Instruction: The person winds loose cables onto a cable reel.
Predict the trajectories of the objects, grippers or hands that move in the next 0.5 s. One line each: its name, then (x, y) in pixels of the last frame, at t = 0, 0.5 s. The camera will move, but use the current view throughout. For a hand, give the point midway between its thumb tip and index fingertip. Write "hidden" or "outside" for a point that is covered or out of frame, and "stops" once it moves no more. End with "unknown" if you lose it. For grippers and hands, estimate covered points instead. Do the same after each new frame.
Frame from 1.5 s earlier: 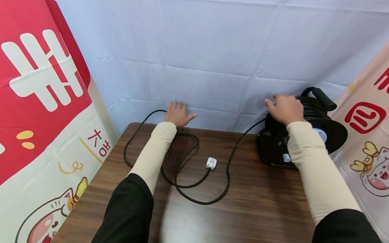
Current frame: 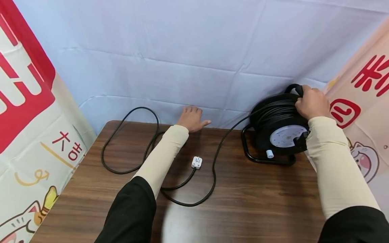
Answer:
left hand: (210, 116) (218, 120)

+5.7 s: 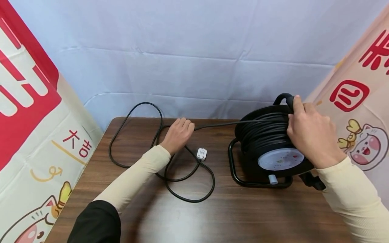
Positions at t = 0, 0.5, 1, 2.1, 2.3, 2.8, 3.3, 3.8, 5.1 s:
black cable reel: (271, 143) (272, 143) (277, 141) stops
black cable with white plug: (159, 136) (160, 136) (160, 135) (161, 134) (161, 134) (160, 134) (161, 135) (161, 135) (166, 142)
left hand: (195, 127) (194, 127) (192, 128) (195, 129) (198, 128) (203, 128) (211, 129) (216, 132) (222, 135)

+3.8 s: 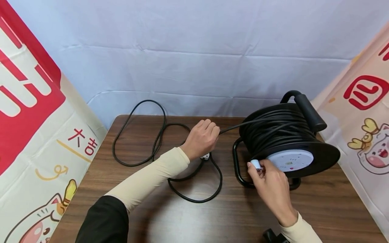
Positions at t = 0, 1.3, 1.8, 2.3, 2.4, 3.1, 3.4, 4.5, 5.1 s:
black cable with white plug: (162, 135) (167, 142) (164, 137) (164, 134) (164, 134) (163, 134) (163, 134) (163, 141) (164, 141)
left hand: (219, 132) (226, 135) (224, 137) (219, 138) (219, 138) (221, 140) (217, 140) (213, 140) (210, 139)
right hand: (258, 167) (278, 155) (286, 154) (299, 150) (301, 150) (308, 149) (313, 149) (323, 151) (328, 152)

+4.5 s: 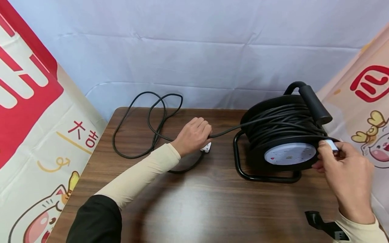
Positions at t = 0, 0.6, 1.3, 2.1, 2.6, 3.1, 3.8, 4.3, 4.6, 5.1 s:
black cable with white plug: (163, 135) (164, 134) (167, 133) (163, 128) stops
left hand: (214, 134) (211, 133) (211, 132) (198, 130) (195, 130) (195, 128) (197, 126) (199, 129) (202, 134) (203, 132)
right hand: (327, 146) (332, 147) (340, 151) (334, 162) (328, 165) (325, 167) (319, 171) (312, 174) (311, 173) (305, 175)

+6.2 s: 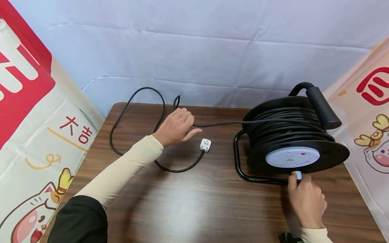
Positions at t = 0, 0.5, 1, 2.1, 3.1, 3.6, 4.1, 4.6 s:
left hand: (198, 128) (194, 122) (196, 125) (191, 124) (196, 125) (195, 124) (196, 124) (198, 123)
right hand: (303, 178) (301, 177) (293, 178) (274, 177) (259, 176) (254, 173) (251, 170) (251, 168)

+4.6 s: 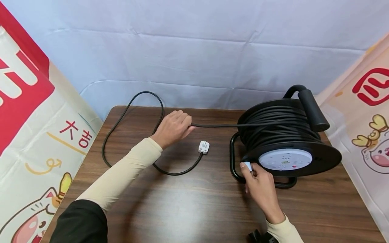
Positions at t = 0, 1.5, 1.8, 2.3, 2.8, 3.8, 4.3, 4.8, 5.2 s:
left hand: (195, 125) (192, 125) (192, 125) (193, 127) (195, 128) (191, 127) (189, 127) (188, 126) (181, 126)
right hand: (248, 170) (257, 159) (258, 158) (266, 156) (277, 157) (291, 154) (295, 153) (303, 152) (310, 153)

